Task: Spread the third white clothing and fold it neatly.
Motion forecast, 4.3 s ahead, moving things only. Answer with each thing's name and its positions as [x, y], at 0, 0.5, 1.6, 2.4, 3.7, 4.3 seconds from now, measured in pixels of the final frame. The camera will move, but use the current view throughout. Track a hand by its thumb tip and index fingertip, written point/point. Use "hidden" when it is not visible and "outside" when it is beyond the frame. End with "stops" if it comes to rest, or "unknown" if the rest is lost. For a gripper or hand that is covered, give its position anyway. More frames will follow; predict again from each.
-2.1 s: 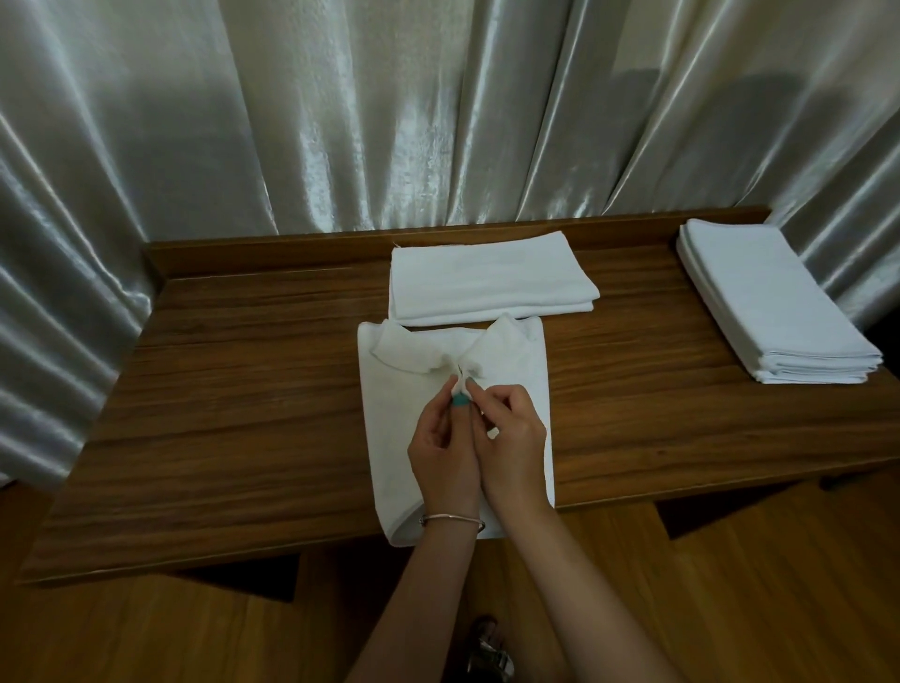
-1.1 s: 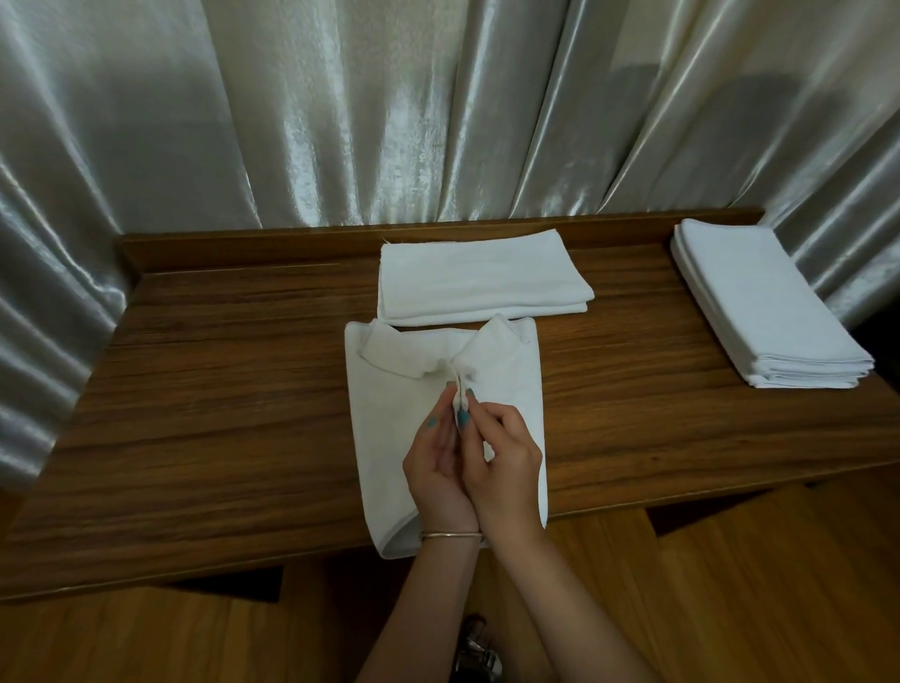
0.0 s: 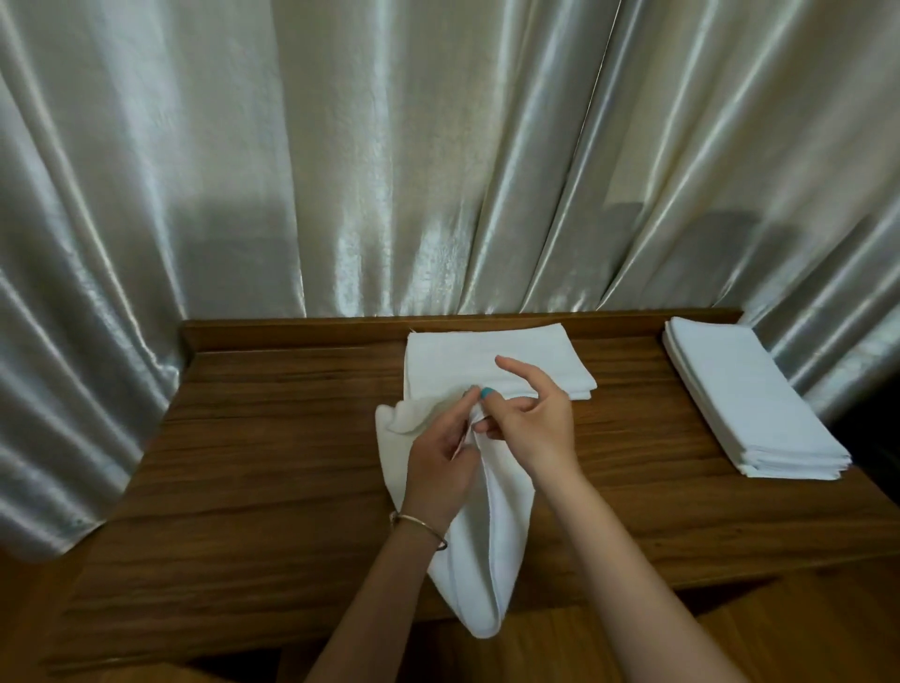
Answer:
white towel: [471, 507] [479, 431] [543, 308] [516, 334] [511, 565] [499, 507]
left hand: [471, 445]/[477, 386] [440, 425]/[452, 407] [397, 238]/[404, 244] [382, 242]/[379, 246] [363, 601]/[368, 593] [380, 454]/[387, 465]
right hand: [485, 390]/[497, 357] [544, 285]/[541, 268] [675, 218]/[677, 222] [645, 241]/[646, 241] [658, 553]/[664, 551] [597, 453]/[594, 452]

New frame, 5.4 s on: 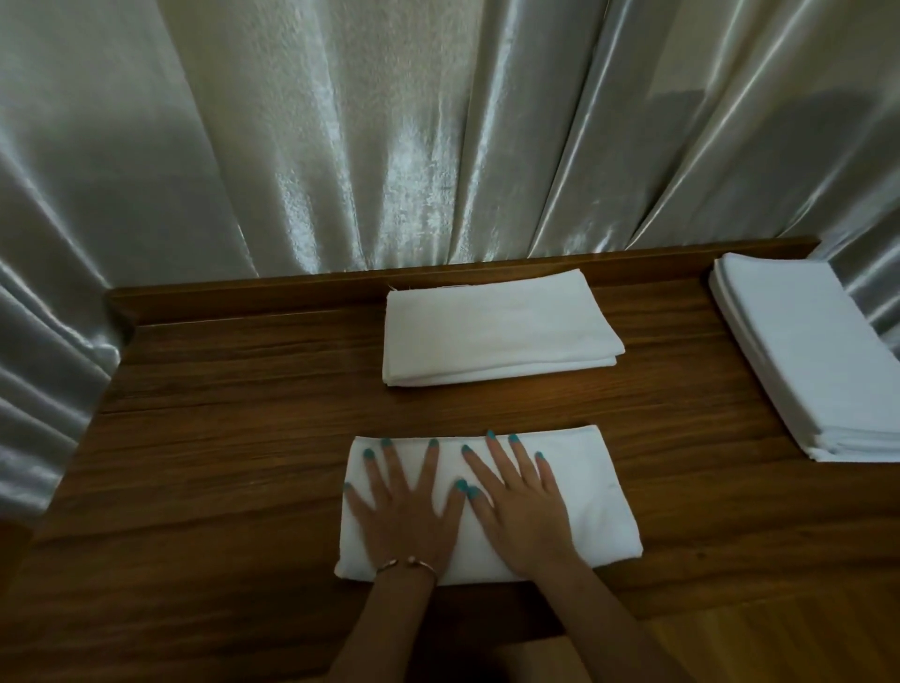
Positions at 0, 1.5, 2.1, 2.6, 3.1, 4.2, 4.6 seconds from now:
white towel: [485, 504] [497, 477] [521, 273] [498, 317] [497, 319] [489, 326] [495, 337]
small pile of folded white towels: [496, 330] [496, 330] [496, 330] [496, 330] [496, 330] [502, 358] [503, 374]
left hand: [457, 482]/[430, 437] [408, 431]/[399, 421] [419, 257]/[418, 263] [404, 301]/[390, 312] [411, 300]/[382, 297] [422, 303]/[364, 329] [446, 312]/[387, 351]
right hand: [474, 488]/[470, 446] [574, 438]/[605, 434] [612, 222]/[617, 192] [581, 287]/[573, 277] [564, 288]/[565, 276] [550, 298]/[596, 303] [553, 326]/[599, 331]

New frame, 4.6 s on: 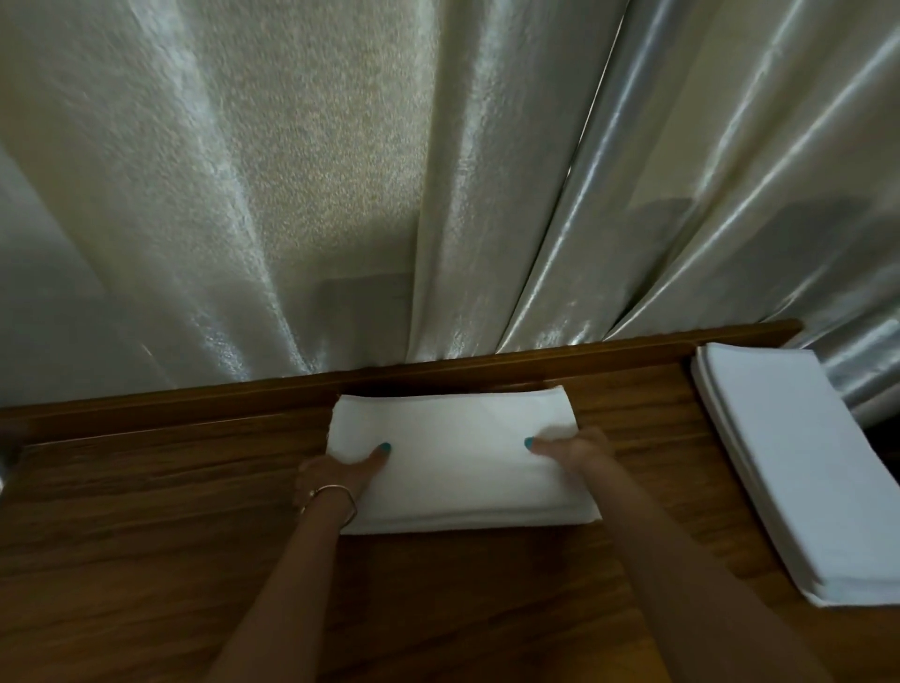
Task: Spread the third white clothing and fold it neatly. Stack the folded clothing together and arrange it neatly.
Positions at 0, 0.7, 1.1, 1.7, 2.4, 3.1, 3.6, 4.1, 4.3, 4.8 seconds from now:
white towel: [458, 456] [544, 501] [866, 468] [839, 458] [837, 455] [860, 464] [855, 467] [823, 467] [845, 473] [823, 465]
small pile of folded white towels: [467, 518] [540, 570] [853, 524] [804, 488] [791, 484] [807, 512] hidden hidden hidden hidden
thick stack of folded white towels: [802, 472] [802, 472] [802, 472] [802, 472] [802, 472] [802, 472] [835, 595] [878, 597] [878, 597] hidden
left hand: [400, 440]/[334, 466] [490, 441]/[424, 420] [804, 329]/[737, 322] [785, 342]/[753, 318] [785, 334]/[778, 326] [886, 416]/[844, 369] [818, 380]/[695, 381] [786, 352]/[751, 368] [788, 345]/[757, 364] [776, 342]/[725, 364]
right hand: [524, 441]/[576, 436] [612, 510]/[644, 526] outside outside outside [879, 493]/outside outside outside/[898, 441] [899, 391]/[875, 377] [814, 351]/[807, 359]

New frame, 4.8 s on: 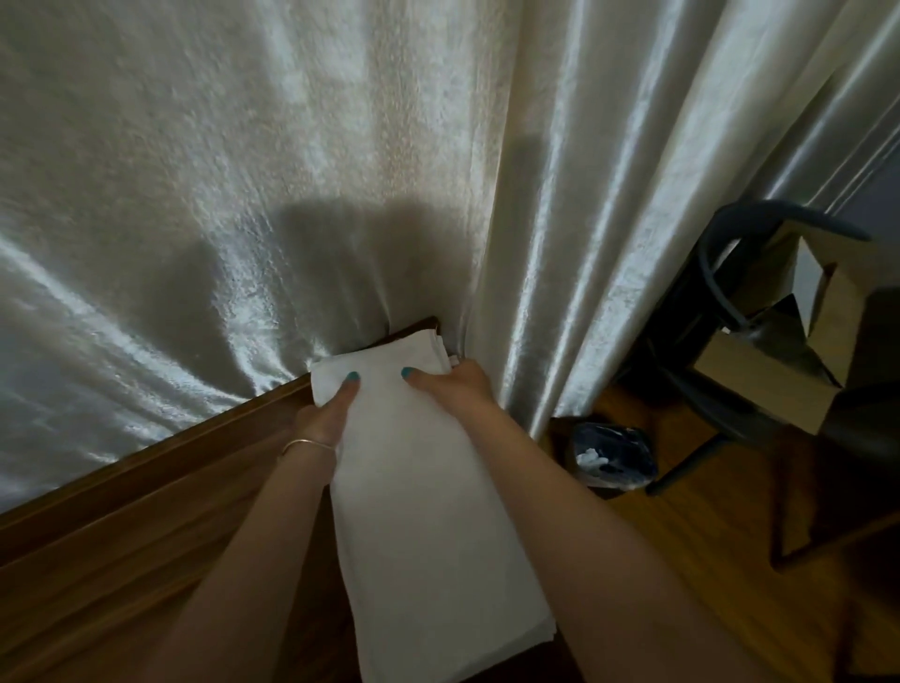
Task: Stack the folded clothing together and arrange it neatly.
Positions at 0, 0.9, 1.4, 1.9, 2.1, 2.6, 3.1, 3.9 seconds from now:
white towel: [425, 507] [418, 511] [425, 506] [429, 500] [430, 500] [440, 474] [444, 472] [450, 480]
thick stack of folded white towels: hidden hidden hidden [466, 665] [486, 661] [515, 615] [518, 610] [495, 642]
left hand: [363, 371]/[349, 401] [372, 362]/[359, 374] [370, 375]/[349, 393] [388, 437]/[389, 430] [387, 440]/[384, 431] [398, 423]/[392, 420] [408, 413]/[364, 415] [449, 412]/[419, 365]
right hand: [400, 370]/[429, 366] [444, 367]/[474, 383] [407, 399]/[438, 355] [422, 453]/[462, 413] [425, 454]/[461, 406] [440, 432]/[460, 394] [439, 420]/[477, 365] [414, 530]/[446, 436]

